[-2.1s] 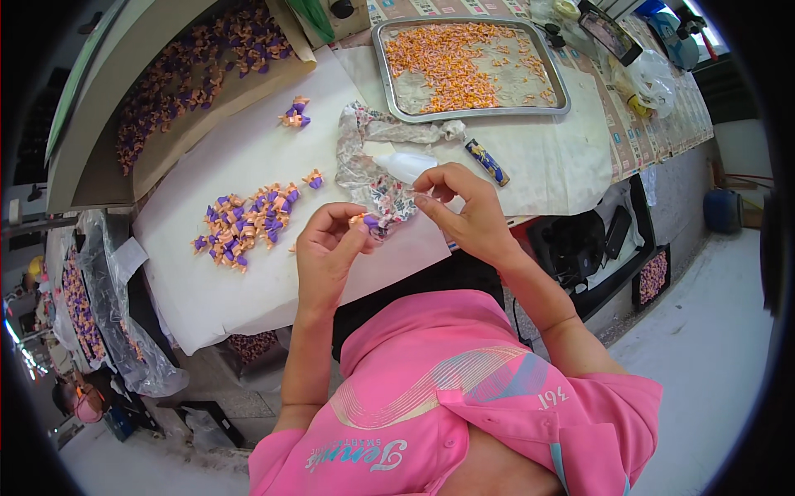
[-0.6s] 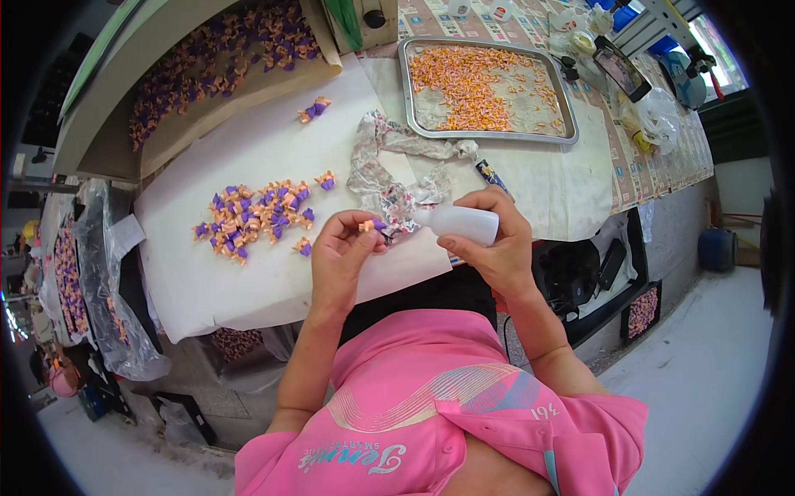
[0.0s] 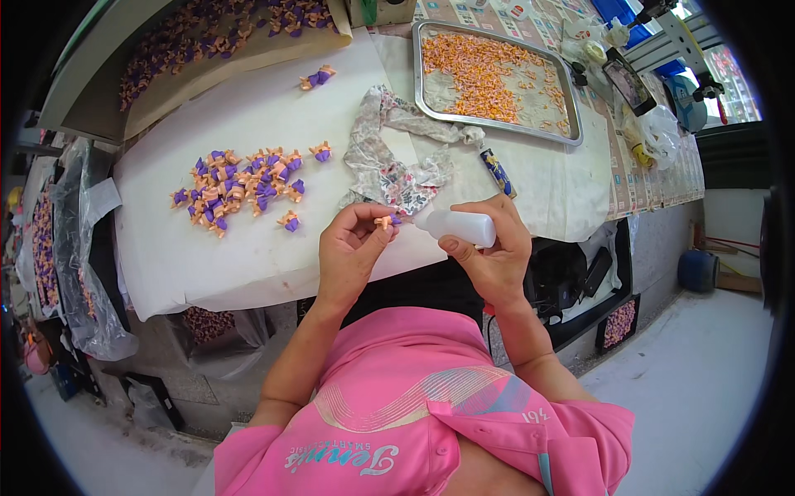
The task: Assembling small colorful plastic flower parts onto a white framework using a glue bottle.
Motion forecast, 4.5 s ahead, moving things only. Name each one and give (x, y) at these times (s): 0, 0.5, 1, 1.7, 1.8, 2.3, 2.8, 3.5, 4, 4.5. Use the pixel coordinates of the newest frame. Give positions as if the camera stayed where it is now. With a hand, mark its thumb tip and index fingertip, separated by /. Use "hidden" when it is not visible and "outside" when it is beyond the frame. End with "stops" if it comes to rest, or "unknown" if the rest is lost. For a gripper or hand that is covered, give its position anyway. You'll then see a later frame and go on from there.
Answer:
white plastic glue bottle: (458, 227) (455, 228) (459, 227) (438, 184) (444, 180) (439, 175) stops
purple and peach plastic piece: (389, 222) (387, 219) (388, 220) (428, 235) (432, 241) (421, 308) (397, 293) (392, 288) (392, 284) (385, 291)
tiny orange plastic part: hidden hidden hidden hidden hidden hidden (453, 265) (398, 295) (391, 293) (381, 298)
left hand: (390, 226)/(389, 211) (389, 223)/(387, 209) (390, 224)/(388, 210) (437, 241)/(433, 222) (442, 248)/(438, 228) (431, 326)/(427, 305) (397, 309)/(395, 289) (391, 299)/(391, 283) (390, 297)/(387, 283) (379, 301)/(381, 292)
right hand: (438, 244)/(458, 212) (432, 240)/(450, 209) (437, 239)/(454, 209) (495, 182)/(500, 162) (511, 172)/(513, 153) (513, 107)/(513, 106) (463, 262)/(459, 255) (403, 299)/(402, 291) (398, 294)/(399, 287) (390, 298)/(391, 291)

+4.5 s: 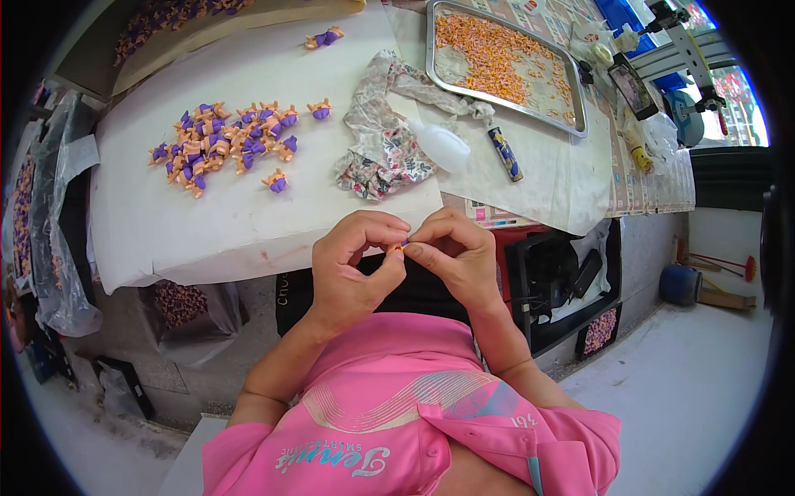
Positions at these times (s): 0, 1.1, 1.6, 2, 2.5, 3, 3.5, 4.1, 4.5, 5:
white plastic glue bottle: (442, 146) (442, 146) (442, 146) (442, 146) (442, 146) (448, 146) (472, 194) (464, 200) stops
purple and peach plastic piece: (399, 246) (271, 133) hidden hidden hidden hidden hidden hidden hidden hidden
purple and peach plastic piece: (332, 35) (332, 35) (332, 35) (343, 31) (336, 118) (346, 159) (365, 180) (376, 185) stops
purple and peach plastic piece: (316, 41) (316, 41) (316, 41) (327, 34) (320, 78) (314, 129) stops
pile of purple and peach plastic pieces: (221, 143) (221, 143) (205, 130) (218, 122) stops
left hand: (395, 252)/(400, 237) (281, 125)/(289, 102) (327, 75)/(329, 64) outside (427, 72)/(436, 55) (363, 127)/(362, 98) (363, 160)/(358, 144) (381, 168)/(371, 152) (381, 170)/(370, 154) (386, 168)/(377, 152)

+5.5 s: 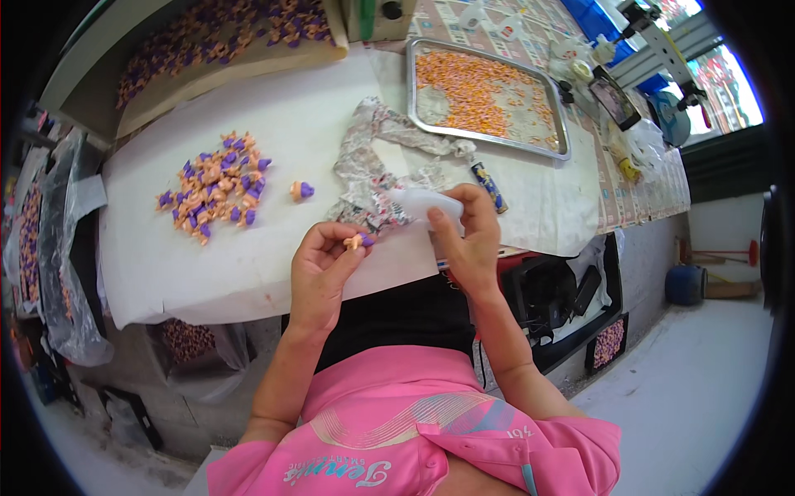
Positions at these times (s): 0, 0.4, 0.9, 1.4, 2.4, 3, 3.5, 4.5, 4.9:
purple and peach plastic piece: (359, 242) (386, 233) (388, 246) (378, 243) (361, 262) (354, 269) (365, 277) (376, 285) (385, 289)
tiny orange plastic part: hidden hidden hidden (499, 83) (390, 243) (362, 267) (370, 271) (383, 291) (389, 296)
left hand: (361, 249)/(351, 234) (390, 241)/(381, 224) (392, 253)/(382, 235) (381, 253)/(371, 235) (361, 269)/(353, 253) (352, 276)/(348, 257) (361, 283)/(359, 259) (378, 296)/(377, 274) (388, 300)/(388, 279)
right hand: (433, 212)/(447, 194) (471, 165)/(473, 152) (501, 89)/(501, 83) (505, 88)/(503, 78) (398, 248)/(389, 240) (373, 273)/(364, 259) (379, 272)/(372, 262) (393, 294)/(396, 277) (400, 297)/(402, 281)

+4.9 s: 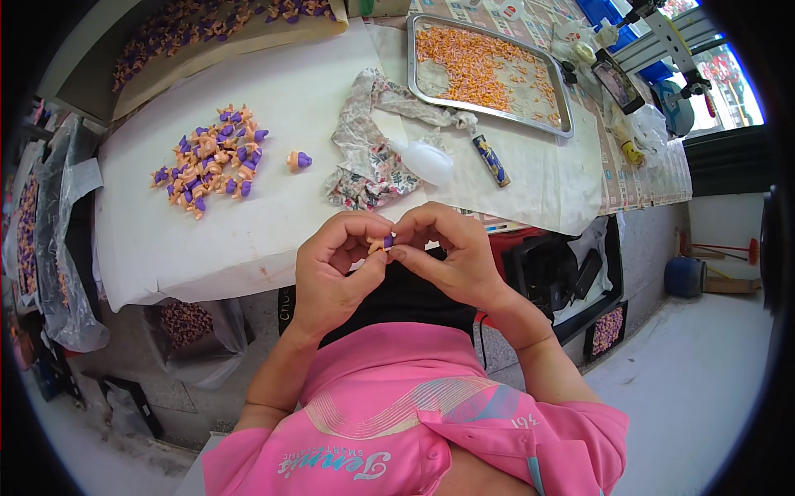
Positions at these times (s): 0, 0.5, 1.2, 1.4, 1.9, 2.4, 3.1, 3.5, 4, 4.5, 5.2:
white plastic glue bottle: (426, 162) (426, 162) (431, 166) (426, 159) (436, 171) (458, 212) (451, 214) (446, 215) (453, 198) (420, 160) (425, 161)
purple and peach plastic piece: (381, 243) (385, 235) (242, 173) hidden hidden hidden hidden hidden hidden hidden hidden
purple and peach plastic piece: (298, 160) (298, 160) (298, 160) (298, 160) (303, 161) (360, 202) (363, 204) (365, 205) (364, 205) (356, 211) (357, 212)
left hand: (384, 254)/(385, 229) (386, 246)/(388, 220) (251, 178)/(245, 157) (256, 170)/(251, 147) (299, 154)/(304, 131) (365, 196)/(362, 179) unknown
right hand: (398, 252)/(400, 234) (403, 245)/(402, 225) (435, 165)/(439, 143) (428, 153)/(435, 128) (427, 168)/(442, 131) (438, 216)/(462, 182) unknown

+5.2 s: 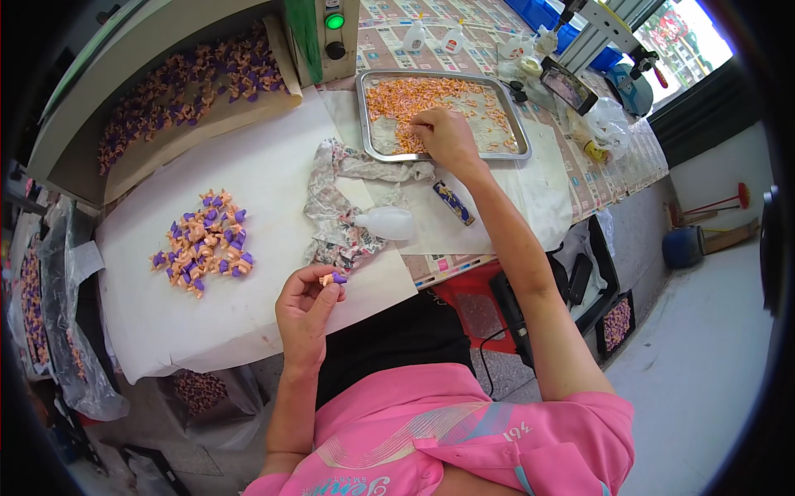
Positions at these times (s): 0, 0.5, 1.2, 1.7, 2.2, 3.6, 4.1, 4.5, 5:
purple and peach plastic piece: (333, 279) (333, 277) (324, 297) (319, 298) (321, 299) (332, 304) (347, 306) (345, 311) hidden
tiny orange plastic part: hidden (406, 146) (338, 286) (329, 293) (323, 296) (339, 304) (351, 309) (348, 313) hidden
left hand: (335, 286)/(329, 268) (335, 283)/(330, 267) (324, 303)/(320, 285) (318, 306)/(315, 286) (321, 306)/(318, 286) (338, 311)/(332, 294) (348, 315)/(341, 303) (348, 318)/(339, 306) (261, 289)/(256, 282)
right hand: (415, 130)/(417, 125) (412, 150)/(414, 149) (343, 290)/(339, 286) (339, 297)/(331, 287) (332, 299)/(326, 291) (345, 304)/(340, 298) (359, 311)/(354, 298) (357, 314)/(351, 302) (353, 300)/(346, 292)

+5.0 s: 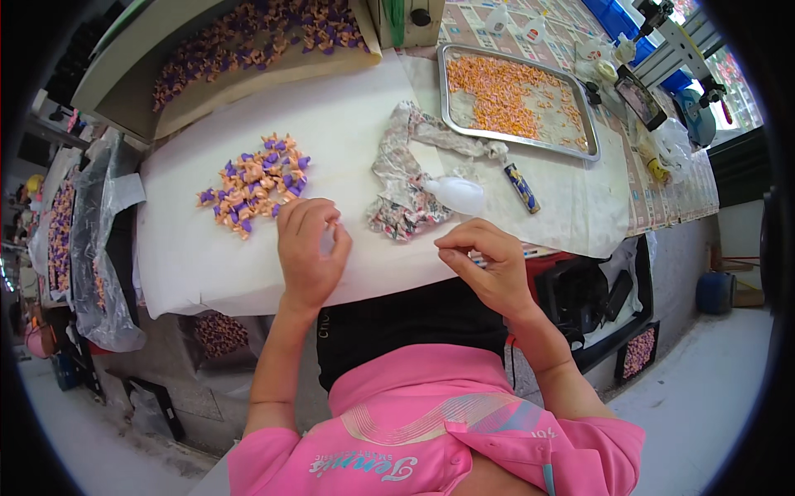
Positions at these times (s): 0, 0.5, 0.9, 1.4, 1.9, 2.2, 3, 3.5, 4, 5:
pile of purple and peach plastic pieces: (256, 182) (237, 170) (230, 168) (234, 161) (234, 161) (234, 161) (234, 161) (234, 161) (224, 163) (220, 143)
handful of purple and peach plastic pieces: (329, 26) (329, 26) (329, 26) (343, 19) (348, 17) (359, 43) (360, 52) (388, 62) (388, 55) (404, 63)
left hand: (338, 232)/(336, 221) (298, 144)/(303, 123) (310, 98)/(310, 70) (401, 11)/outside outside (405, 18)/outside outside (391, 10)/(407, 14) (304, 118)/(303, 102) (370, 59)/(376, 56)
right hand: (445, 257)/(441, 246) (506, 212)/(504, 198) (562, 183)/(562, 170) (568, 157)/(569, 148) (550, 149)/(550, 140) (554, 161)/(555, 152) (539, 144)/(540, 134) (530, 178)/(531, 170) (525, 187)/(525, 180) (531, 191)/(532, 184)

